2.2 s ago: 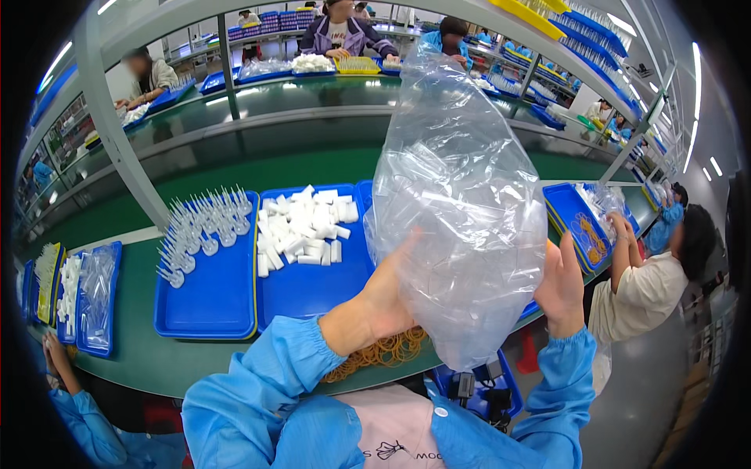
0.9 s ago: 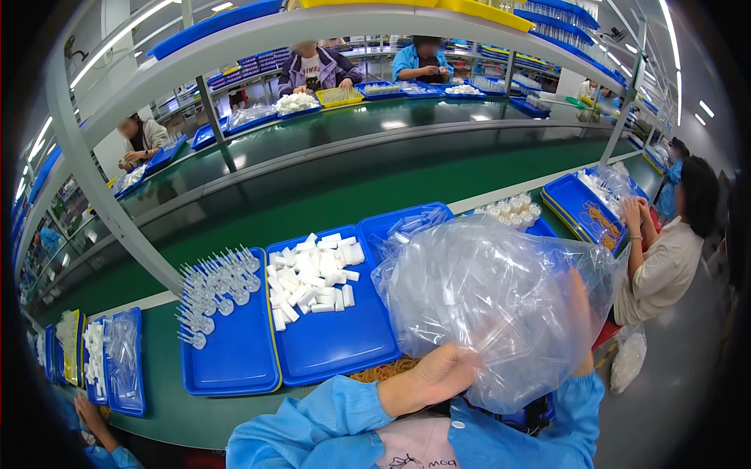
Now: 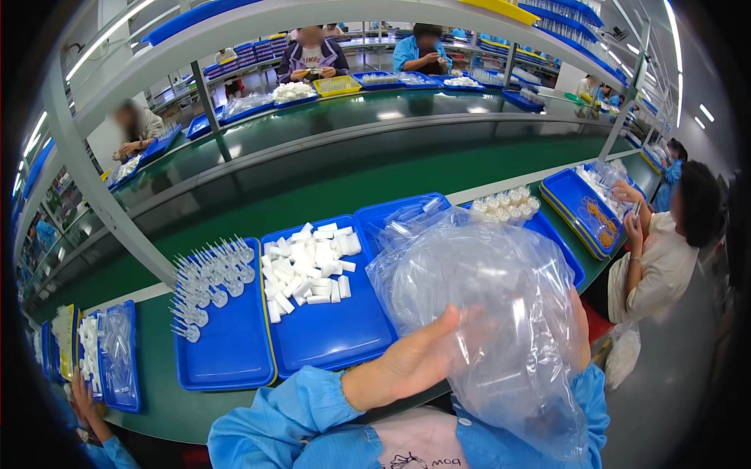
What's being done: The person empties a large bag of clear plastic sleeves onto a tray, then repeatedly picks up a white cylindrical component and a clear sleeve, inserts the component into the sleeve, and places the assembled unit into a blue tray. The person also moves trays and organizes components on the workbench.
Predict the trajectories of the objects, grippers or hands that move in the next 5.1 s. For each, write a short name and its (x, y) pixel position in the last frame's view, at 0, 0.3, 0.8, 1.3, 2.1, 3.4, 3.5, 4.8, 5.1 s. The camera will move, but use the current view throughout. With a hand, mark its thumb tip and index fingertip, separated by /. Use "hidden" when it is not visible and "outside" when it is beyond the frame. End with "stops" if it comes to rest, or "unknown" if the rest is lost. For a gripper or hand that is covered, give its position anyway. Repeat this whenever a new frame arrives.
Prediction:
large clear plastic bag: (483, 314) (472, 272) (476, 269) (471, 246) (451, 221) (420, 167) (425, 167) (428, 212) (403, 203)
left hand: (450, 303)/(489, 312) (421, 233)/(460, 248) (420, 230)/(473, 252) (438, 229)/(448, 218) (433, 218)/(447, 203) (368, 31)/(373, 35) (364, 31)/(368, 35) (486, 69)/(478, 60) (482, 337)/(500, 320)
right hand: (548, 305)/(545, 284) (530, 263)/(526, 232) (537, 240)/(540, 199) (516, 192)/(514, 157) (508, 303)/(570, 238) (621, 73)/(578, 26) (606, 128)/(571, 55) (401, 136)/(383, 114) (383, 120)/(366, 124)

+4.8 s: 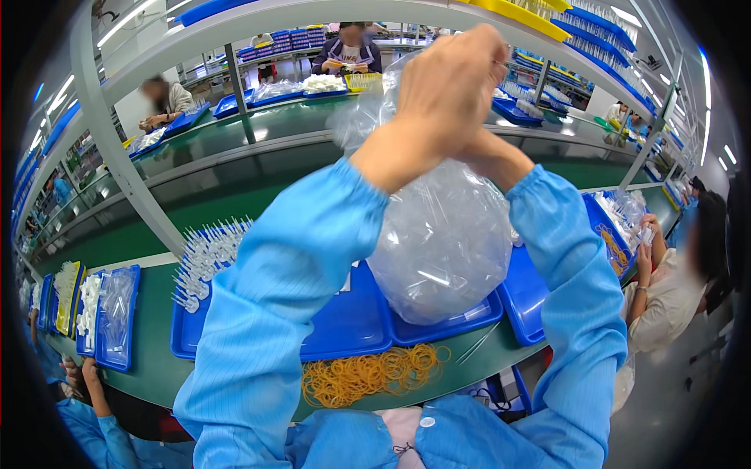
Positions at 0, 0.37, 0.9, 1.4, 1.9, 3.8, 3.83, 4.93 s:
large clear plastic bag: (440, 217) (419, 206) (423, 197) (438, 197) (452, 206) (453, 206) (453, 205) (462, 179)
left hand: (514, 81)/(506, 71) (478, 352)/(498, 338) (483, 342)/(499, 318) (482, 341)/(496, 319) (484, 339)/(496, 321) (478, 342)/(494, 309) (477, 342)/(493, 308) (478, 340)/(502, 317)
right hand: (423, 138)/(409, 114) (410, 121)/(394, 123) (415, 193)/(404, 146) (431, 174)/(426, 158) (477, 146)/(468, 147) (462, 130)/(448, 132) (470, 124)/(454, 126) (453, 171)/(446, 155)

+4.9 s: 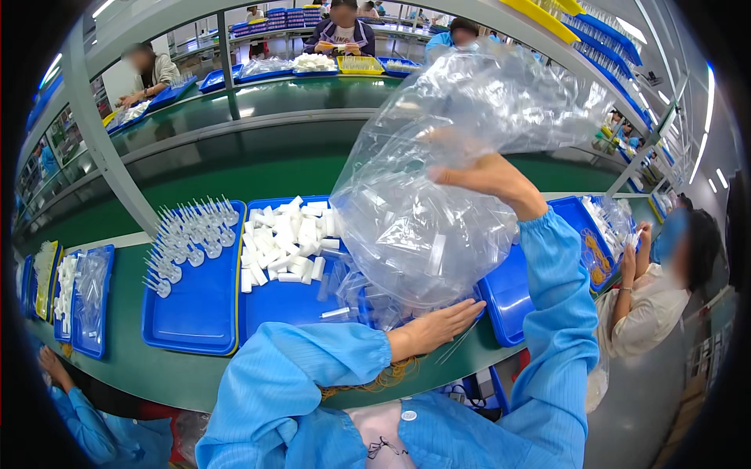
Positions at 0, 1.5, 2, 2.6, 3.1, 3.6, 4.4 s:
large clear plastic bag: (446, 170) (455, 89) (543, 165) (594, 228) (545, 84) (159, 106) (189, 455)
left hand: (453, 336)/(478, 314) (464, 335)/(493, 314) (454, 339)/(484, 307) (460, 350)/(491, 316) (446, 334)/(460, 269) unknown
right hand: (437, 162)/(430, 144) (504, 48)/(495, 36) unknown

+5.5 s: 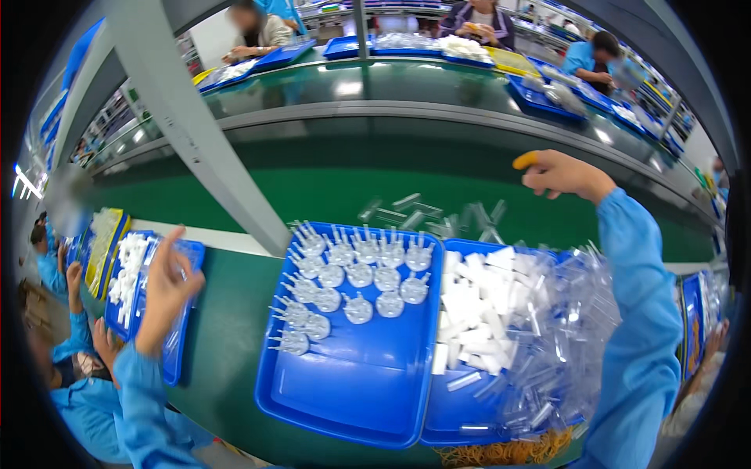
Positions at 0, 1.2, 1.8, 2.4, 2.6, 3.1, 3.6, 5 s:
handful of clear plastic sleeves: (440, 217) (426, 197) (651, 250) hidden hidden hidden hidden hidden
small bunch of clear plastic sleeves: hidden hidden (369, 185) (369, 185) (369, 185) (369, 185) (347, 207) hidden
left hand: (198, 274)/(188, 229) (429, 161)/(441, 179) (649, 239)/(643, 255) (596, 368)/(630, 329) (581, 373)/(621, 352) (281, 276)/(279, 280) (224, 229)/(223, 214) (284, 168)/(278, 151)
right hand: (528, 184)/(523, 170) (418, 178)/(421, 176) (648, 273)/(639, 249) (644, 325)/(639, 287) (618, 266)/(606, 235) (335, 169)/(338, 141) (345, 228)/(330, 200) (302, 234)/(288, 225)

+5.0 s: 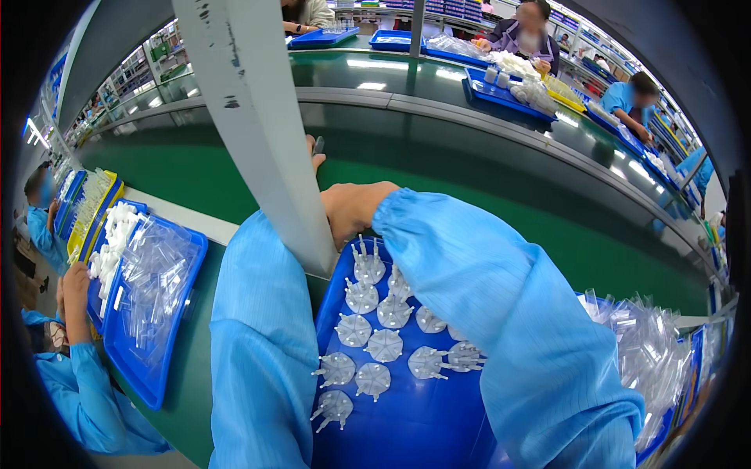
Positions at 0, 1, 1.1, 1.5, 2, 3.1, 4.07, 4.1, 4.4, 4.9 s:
small bunch of clear plastic sleeves: hidden (505, 120) (602, 141) (679, 352) (680, 373) hidden hidden hidden hidden hidden
clear plastic sleeve: hidden (189, 200) (165, 217) (618, 431) hidden hidden hidden hidden hidden hidden
left hand: (320, 157)/(315, 135) (199, 210)/(197, 194) (189, 233)/(193, 210) (610, 449)/(636, 414) (679, 388)/(687, 371) (412, 434)/(421, 411) (365, 399)/(365, 378) stops
right hand: (341, 245)/(321, 229) (519, 153)/(514, 128) (622, 172)/(614, 144) (688, 391)/(699, 366) (687, 391)/(692, 375) (701, 352)/(712, 328) (646, 404)/(657, 382) (646, 407)/(658, 384) (641, 440)/(665, 401) (640, 424)/(652, 395)

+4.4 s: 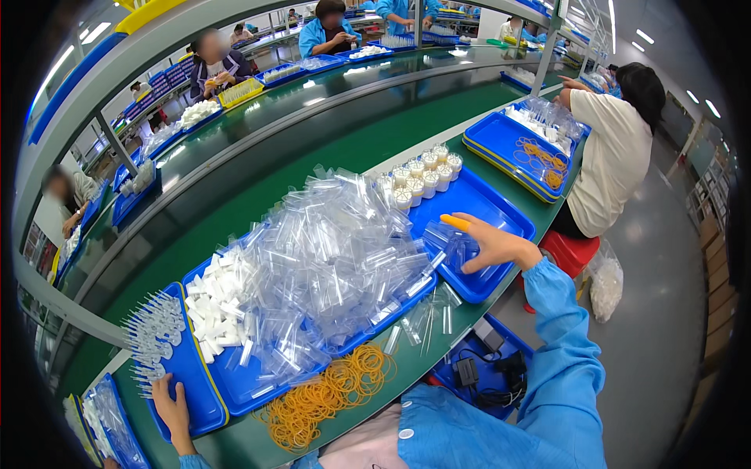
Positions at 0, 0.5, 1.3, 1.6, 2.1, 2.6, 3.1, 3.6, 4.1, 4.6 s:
few clear plastic sleeves: (448, 243) (441, 237) (442, 231) (349, 360) hidden hidden hidden hidden hidden hidden
left hand: (178, 388)/(169, 377) (176, 389)/(168, 379) (171, 390)/(165, 380) (220, 388)/(218, 378) (304, 411)/(306, 401) (391, 409)/(407, 393) (448, 377)/(469, 347) (443, 374)/(456, 348) (446, 369)/(457, 332) (451, 362)/(456, 325)
right hand: (466, 267)/(441, 218) (452, 255)/(425, 226) (466, 233)/(462, 204) (395, 364)/(368, 364) (449, 291)/(442, 264) (437, 247)/(436, 227) (436, 281)/(442, 265) (425, 321)/(423, 302) (458, 277)/(453, 270) (466, 307)/(462, 280)

